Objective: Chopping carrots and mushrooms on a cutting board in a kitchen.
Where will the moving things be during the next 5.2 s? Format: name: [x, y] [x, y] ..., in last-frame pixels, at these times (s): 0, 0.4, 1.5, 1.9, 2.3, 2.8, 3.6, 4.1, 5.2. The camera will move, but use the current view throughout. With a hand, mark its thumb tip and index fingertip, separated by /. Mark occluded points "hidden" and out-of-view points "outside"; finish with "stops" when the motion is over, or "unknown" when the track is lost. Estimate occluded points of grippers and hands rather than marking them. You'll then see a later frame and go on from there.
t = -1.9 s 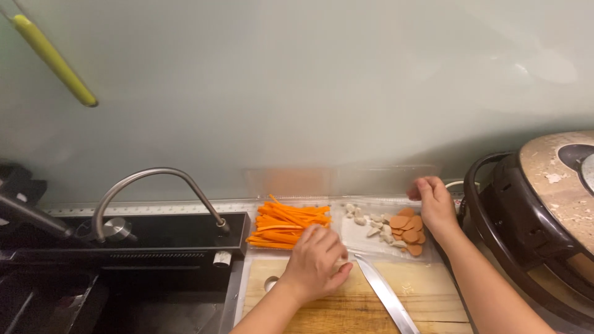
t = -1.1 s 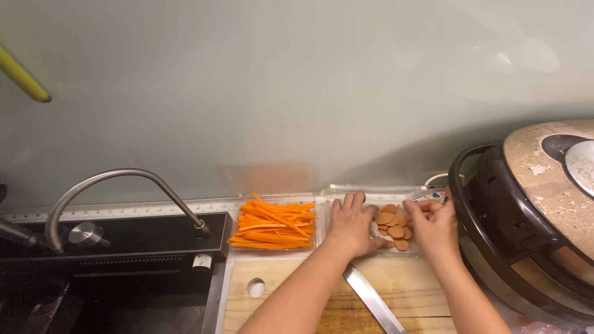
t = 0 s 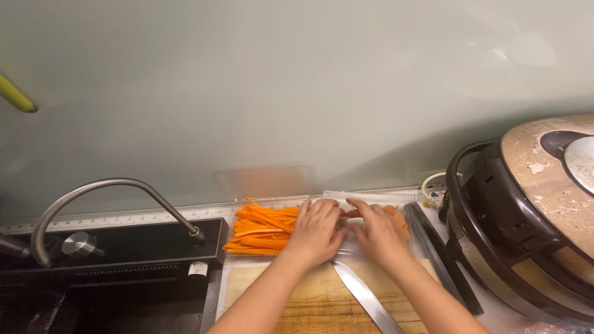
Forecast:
clear plastic tray with sausage slices and white pieces: [368, 227] [374, 227] [370, 247] stops
left hand: [343, 231]/[341, 213] [350, 229]/[349, 222] outside outside outside outside outside outside outside
right hand: [353, 229]/[355, 198] [393, 235]/[389, 225] outside outside outside outside outside outside outside

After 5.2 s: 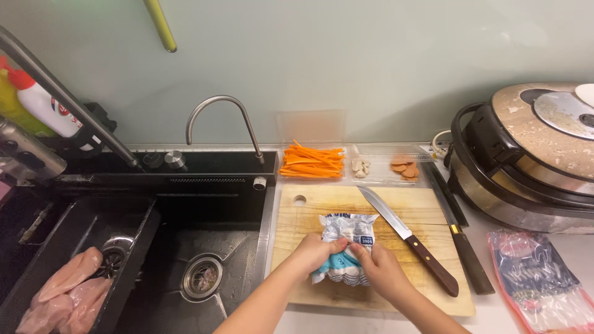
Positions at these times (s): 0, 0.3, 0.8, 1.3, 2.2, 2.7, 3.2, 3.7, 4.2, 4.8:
wooden-handled kitchen knife: [408, 237] [408, 237] [408, 237] [408, 237] [408, 237] [408, 237] [408, 237] [408, 237] [428, 238] [414, 255]
blue and white plastic food bag: [346, 248] [345, 246] [349, 249] [351, 255] [373, 276] [410, 277] [497, 256] [525, 265] stops
small white mushroom-like ball: hidden hidden hidden hidden hidden [393, 232] [393, 232] [393, 232] [389, 222] [388, 219]
left hand: [346, 241]/[342, 247] [344, 238]/[337, 242] [346, 246]/[348, 244] [345, 242]/[344, 254] [344, 249]/[354, 260] [348, 233]/[359, 253] [353, 252]/[345, 248] [362, 243]/[367, 231] [385, 234]/[381, 214] [384, 224]/[376, 221]
right hand: [354, 246]/[369, 262] [352, 243]/[352, 251] [357, 243]/[360, 258] [358, 241]/[353, 256] [363, 256]/[365, 261] [391, 255]/[395, 249] [485, 237]/[492, 232] [439, 264]/[451, 235] [425, 257]/[430, 258] [414, 273]/[425, 268]

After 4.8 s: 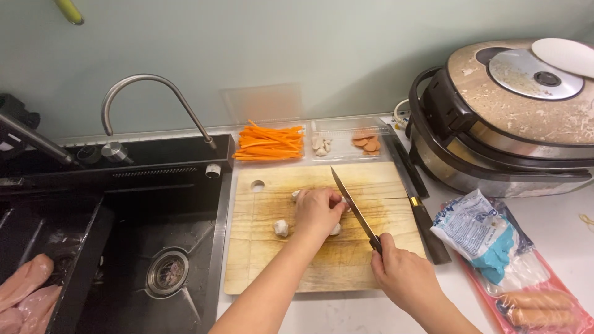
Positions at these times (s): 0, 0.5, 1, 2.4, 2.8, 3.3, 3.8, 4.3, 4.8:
wooden-handled kitchen knife: [371, 237] [360, 232] [377, 249] [375, 238] [395, 217] [386, 215] [368, 226] [360, 223] [395, 220]
small white mushroom-like ball: [343, 203] [345, 204] [332, 203] [323, 196] [318, 193] [328, 195] [338, 197] [343, 192] [349, 196]
left hand: [345, 205]/[337, 203] [346, 205]/[338, 204] [327, 204]/[326, 205] [329, 202]/[320, 195] [375, 233]/[363, 217] [344, 189]/[342, 189] [338, 193]/[336, 194] [338, 192]/[332, 194] [330, 194]/[323, 181]
right hand: [374, 253]/[386, 247] [363, 244]/[376, 243] [384, 262]/[396, 267] [381, 253]/[391, 263] [396, 232]/[404, 242] [386, 231]/[395, 242] [372, 243]/[384, 241] [364, 237]/[375, 240] [395, 232]/[404, 245]

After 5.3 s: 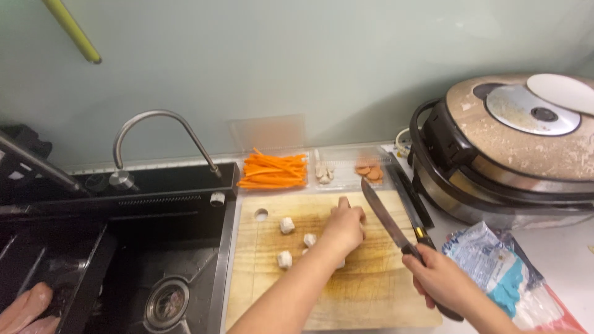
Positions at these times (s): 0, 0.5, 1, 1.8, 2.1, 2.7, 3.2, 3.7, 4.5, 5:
wooden-handled kitchen knife: [405, 244] [406, 246] [404, 238] [370, 257] [363, 257] [361, 263] [365, 269] [367, 263] [354, 263] [349, 258]
small white mushroom-like ball: [342, 200] [334, 180] [345, 173] stops
small white mushroom-like ball: [340, 263] [340, 263] [340, 263] [337, 226] [334, 225] [340, 232] [340, 231] [329, 224] [329, 228] [332, 223]
left hand: [362, 239]/[361, 222] [338, 189]/[340, 182] [342, 203]/[344, 191] [337, 227]/[330, 223] [335, 224]/[331, 226] [335, 227]/[330, 227] [342, 237]/[329, 225] [329, 222]/[322, 221] stops
right hand: [402, 257]/[410, 270] [406, 262]/[411, 268] [399, 252]/[404, 259] [373, 274]/[381, 277] [365, 273]/[378, 270] [365, 277]/[376, 282] [367, 283]/[380, 286] [367, 274]/[376, 286] [352, 273]/[362, 286] [347, 267]/[357, 279]

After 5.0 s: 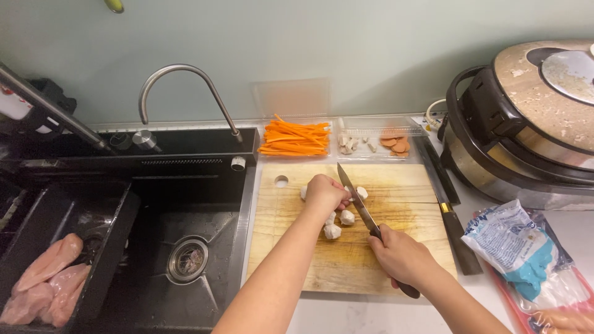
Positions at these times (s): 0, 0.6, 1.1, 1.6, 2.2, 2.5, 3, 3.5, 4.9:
wooden-handled kitchen knife: [373, 228] [399, 234] [395, 237] [383, 226] [415, 223] [415, 219] [413, 204] [428, 214] [390, 233]
small white mushroom-like ball: [355, 194] [362, 193] [362, 197] [360, 193] [364, 189] [359, 180] [363, 165] [365, 137] [362, 145]
small white mushroom-like ball: [347, 217] [347, 217] [347, 217] [347, 217] [347, 217] [347, 217] [347, 217] [347, 217] [368, 197]
left hand: [350, 194]/[344, 194] [358, 190]/[352, 189] [363, 193]/[352, 194] [364, 198]/[353, 194] [366, 204]/[364, 186] [366, 186]/[365, 178] [369, 167]/[369, 162] [362, 149]/[370, 140] [366, 199]/[361, 198]
right hand: [371, 237]/[381, 250] [398, 245]/[409, 259] [393, 247]/[403, 261] [384, 232]/[393, 245] [411, 236]/[420, 251] [409, 229]/[410, 240] [410, 210]/[403, 225] [426, 223]/[420, 235] [389, 243]/[403, 246]

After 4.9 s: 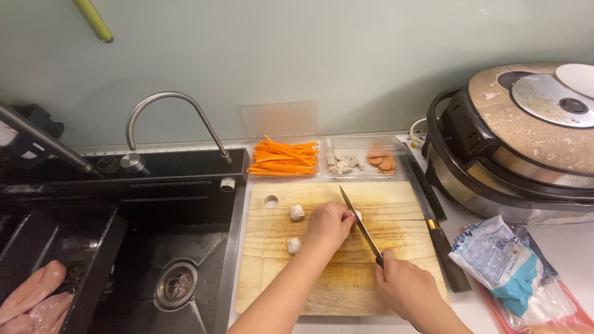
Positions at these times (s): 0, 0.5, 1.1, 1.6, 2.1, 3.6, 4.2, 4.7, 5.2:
wooden-handled kitchen knife: [377, 252] [390, 261] [368, 257] [357, 245] [393, 250] [386, 254] [394, 267] [421, 238] [417, 250]
small white mushroom-like ball: [355, 216] [336, 204] [344, 216] [344, 213] [356, 212] [364, 216] [362, 215] [377, 215] [347, 161]
left hand: [353, 218]/[348, 218] [344, 208]/[335, 207] [338, 213]/[334, 216] [338, 215]/[332, 217] [355, 212]/[347, 212] [357, 213]/[351, 213] [352, 215]/[343, 203] [377, 221]/[380, 216] [342, 166]/[346, 155]
right hand: [377, 263]/[390, 265] [387, 274]/[394, 286] [365, 266]/[375, 277] [357, 253]/[366, 266] [389, 261]/[397, 276] [384, 265]/[398, 275] [395, 276]/[403, 290] [412, 248]/[418, 263] [415, 264]/[420, 262]

